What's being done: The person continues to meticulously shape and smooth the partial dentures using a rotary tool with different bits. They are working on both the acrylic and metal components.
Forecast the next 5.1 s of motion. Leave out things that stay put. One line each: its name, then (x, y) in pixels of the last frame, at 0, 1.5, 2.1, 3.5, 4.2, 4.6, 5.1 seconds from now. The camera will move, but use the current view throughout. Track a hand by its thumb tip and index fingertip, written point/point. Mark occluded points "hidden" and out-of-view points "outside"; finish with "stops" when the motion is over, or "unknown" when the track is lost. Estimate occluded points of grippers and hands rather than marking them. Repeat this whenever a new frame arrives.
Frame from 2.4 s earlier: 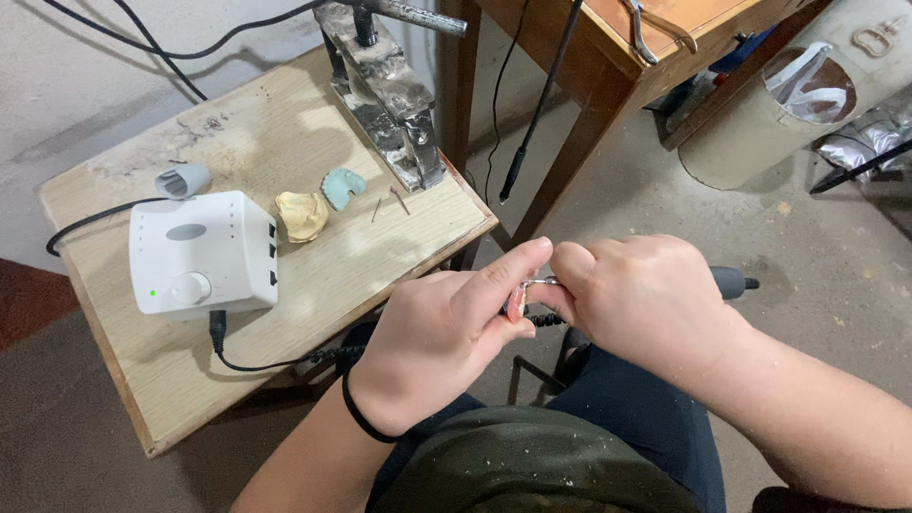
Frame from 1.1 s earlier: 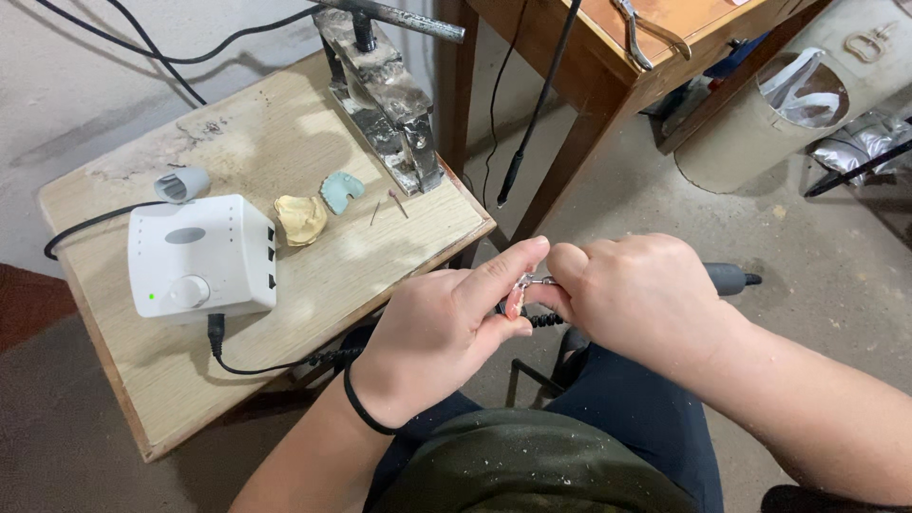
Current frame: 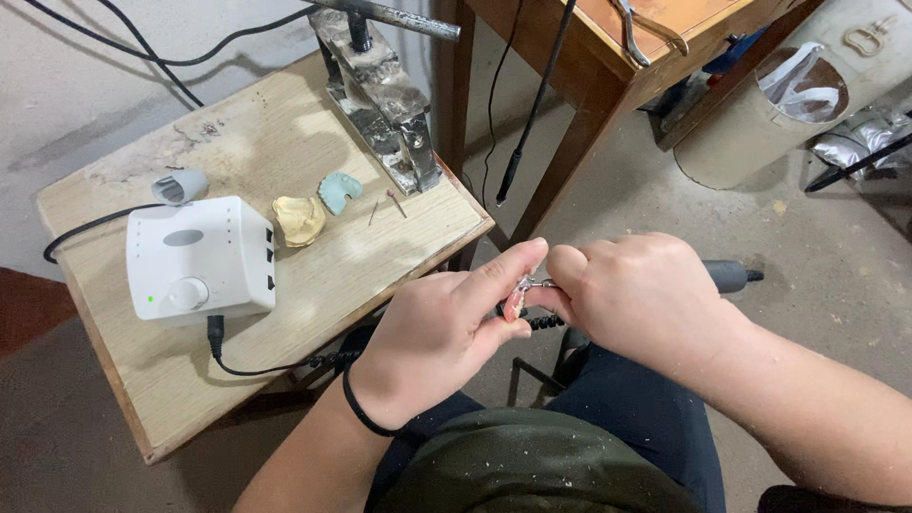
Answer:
partial denture with pink gums and metal frame: (514, 301) (529, 268) (517, 271) (512, 267) (527, 278) (525, 279) (450, 254)
gray rotary handpiece with coiled cord: (553, 284) (610, 274) (583, 265) (557, 273) (618, 290) (616, 283) (514, 254)
left hand: (520, 327)/(534, 248) (523, 311)/(526, 221) (537, 323)/(497, 245) (528, 310)/(487, 247) (501, 306)/(531, 241) (503, 295)/(543, 248) (443, 276)/(447, 267)
right hand: (527, 298)/(591, 283) (550, 287)/(555, 274) (558, 276)/(588, 267) (529, 287)/(594, 284) (543, 296)/(545, 270) (550, 285)/(550, 271) (470, 259)/(465, 228)

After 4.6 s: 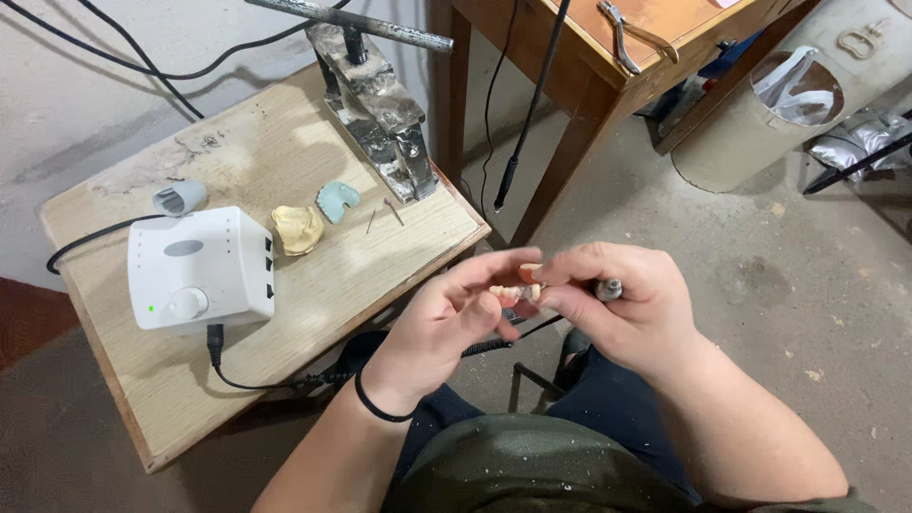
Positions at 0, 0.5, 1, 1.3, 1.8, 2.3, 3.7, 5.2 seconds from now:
partial denture with pink gums and metal frame: (519, 286) (446, 262) (370, 255) (366, 261) (366, 261) (407, 275) (453, 315) (456, 319)
gray rotary handpiece with coiled cord: (608, 289) (510, 261) (475, 273) (462, 277) (457, 280) (460, 265) (520, 346) (497, 314)
left hand: (496, 303)/(537, 256) (440, 284)/(444, 275) (388, 276)/(371, 260) (261, 280)/(245, 229) (346, 283)/(330, 242) (410, 285)/(397, 276) (423, 321)/(449, 333) (431, 323)/(457, 342)
right hand: (544, 292)/(544, 278) (467, 267)/(461, 236) (427, 245)/(421, 211) (418, 236)/(416, 212) (411, 239)/(410, 216) (423, 278)/(412, 259) (472, 342)/(477, 333) (476, 340)/(521, 313)

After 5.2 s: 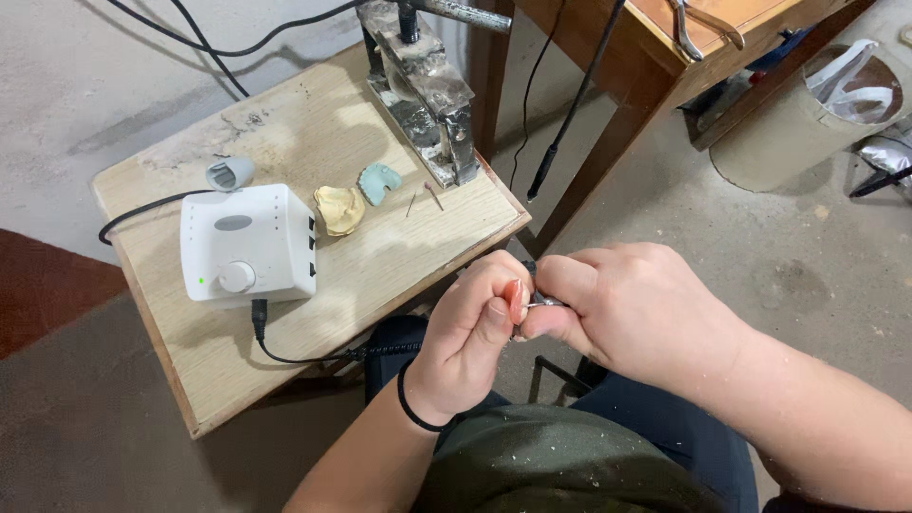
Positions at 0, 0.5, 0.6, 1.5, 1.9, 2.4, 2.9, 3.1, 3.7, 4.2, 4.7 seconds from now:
partial denture with pink gums and metal frame: (514, 302) (511, 300) (510, 300) (514, 284) (517, 275) (515, 268) stops
gray rotary handpiece with coiled cord: (547, 301) (544, 300) (544, 300) (540, 282) (542, 274) (538, 269) stops
left hand: (496, 303)/(514, 325) (496, 300)/(513, 320) (497, 303)/(511, 318) (498, 276)/(509, 307) (500, 267)/(514, 293) (499, 263)/(509, 294) (495, 261)/(509, 290) (495, 260)/(509, 289) (495, 257)/(509, 285) (500, 255)/(512, 286) (502, 255)/(515, 285)
right hand: (526, 326)/(570, 301) (523, 324)/(570, 297) (522, 325)/(570, 298) (524, 294)/(543, 282) (530, 285)/(546, 274) (527, 277)/(549, 268) (528, 279)/(543, 271) (526, 277)/(550, 269) stops

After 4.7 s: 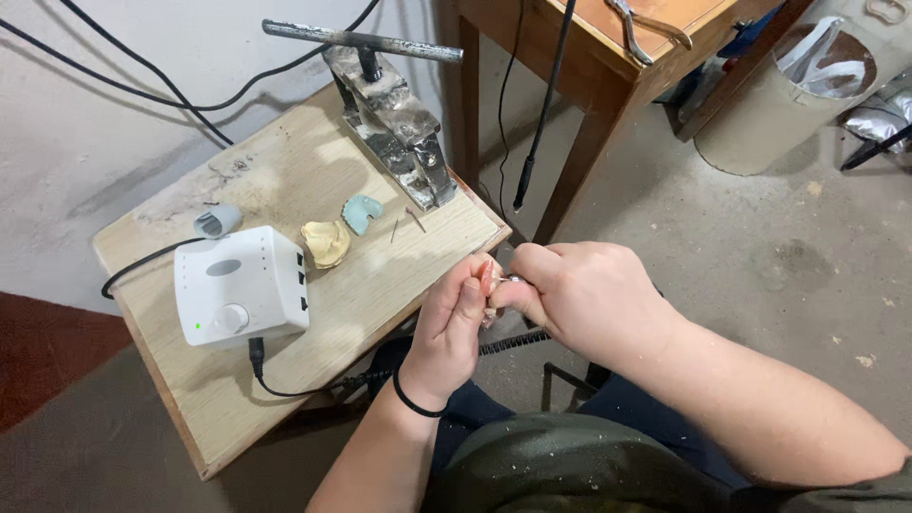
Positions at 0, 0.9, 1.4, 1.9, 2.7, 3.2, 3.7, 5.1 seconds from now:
partial denture with pink gums and metal frame: (487, 284) (487, 282) (485, 282) (486, 286) (484, 293) (475, 297) stops
gray rotary handpiece with coiled cord: (513, 279) (512, 279) (514, 280) (514, 283) (557, 292) (537, 294) stops
left hand: (471, 274)/(488, 301) (469, 272)/(484, 300) (467, 273)/(483, 299) (466, 277)/(484, 305) (487, 292)/(486, 273) (481, 292)/(479, 296) (484, 283)/(482, 293) (486, 285)/(484, 298)
right hand: (500, 289)/(528, 282) (498, 288)/(531, 282) (498, 289)/(529, 281) (494, 299)/(527, 288) (495, 321)/(508, 303) (508, 325)/(576, 287) (505, 319)/(573, 287) (506, 319)/(566, 289)

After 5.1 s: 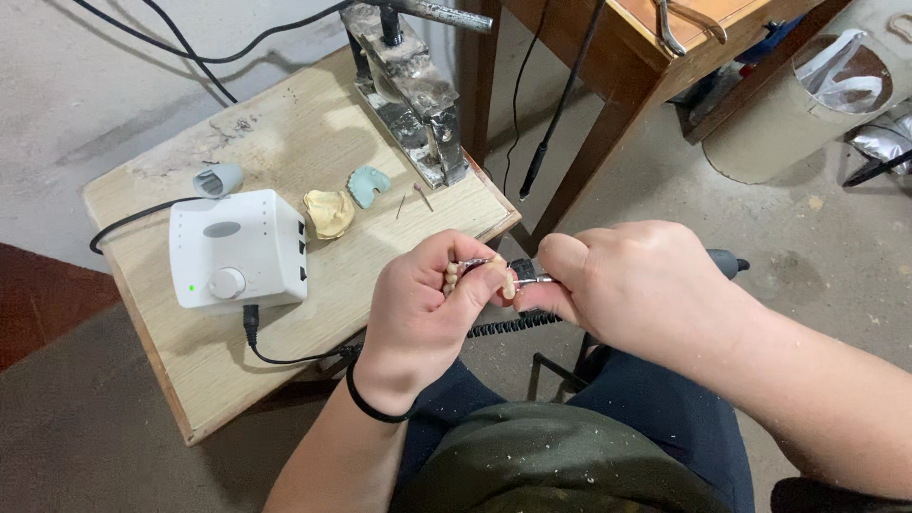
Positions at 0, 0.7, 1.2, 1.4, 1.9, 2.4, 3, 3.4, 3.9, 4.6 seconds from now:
partial denture with pink gums and metal frame: (490, 274) (492, 273) (528, 250) (544, 250) (565, 296) (572, 286) (563, 274) (556, 275) stops
gray rotary handpiece with coiled cord: (547, 278) (549, 279) (594, 256) (608, 255) (605, 268) (600, 254) (606, 269) (600, 269) (593, 271) (592, 268)
left hand: (504, 267)/(501, 280) (507, 266)/(504, 276) (549, 267)/(526, 258) (543, 264)/(537, 235) (559, 347)/(566, 261) (592, 322)/(577, 232) (577, 312)/(564, 237) (571, 307)/(562, 240) stops
right hand: (518, 304)/(583, 278) (521, 300)/(586, 281) (540, 270)/(551, 258) (551, 257)/(548, 251) (566, 288)/(552, 287) (554, 260)/(552, 260) (577, 288)/(638, 279) (572, 289)/(637, 280) (567, 288)/(632, 282) (563, 287)/(625, 276)

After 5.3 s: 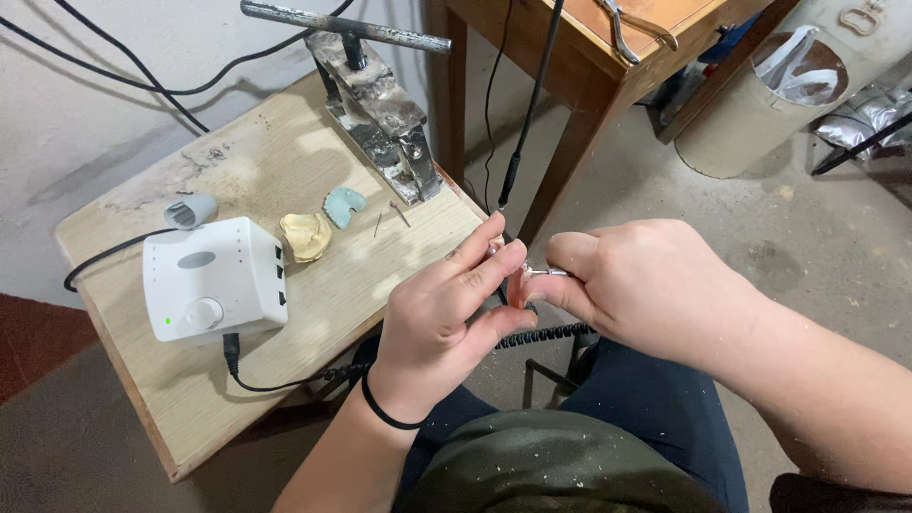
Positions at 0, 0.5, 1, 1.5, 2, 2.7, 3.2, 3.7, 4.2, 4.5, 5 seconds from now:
left hand: (535, 311)/(516, 250) (527, 305)/(515, 249) (527, 306)/(514, 246) (530, 307)/(513, 244) (529, 306)/(512, 246) (528, 310)/(511, 247) (525, 329)/(510, 253) (537, 339)/(523, 262) (528, 331)/(520, 264) stops
right hand: (531, 293)/(588, 279) (529, 287)/(594, 277) (529, 287)/(592, 279) (528, 285)/(588, 274) (526, 287)/(589, 278) (526, 289)/(585, 274) (537, 290)/(586, 271) (536, 310)/(586, 288) (530, 306)/(567, 286) stops

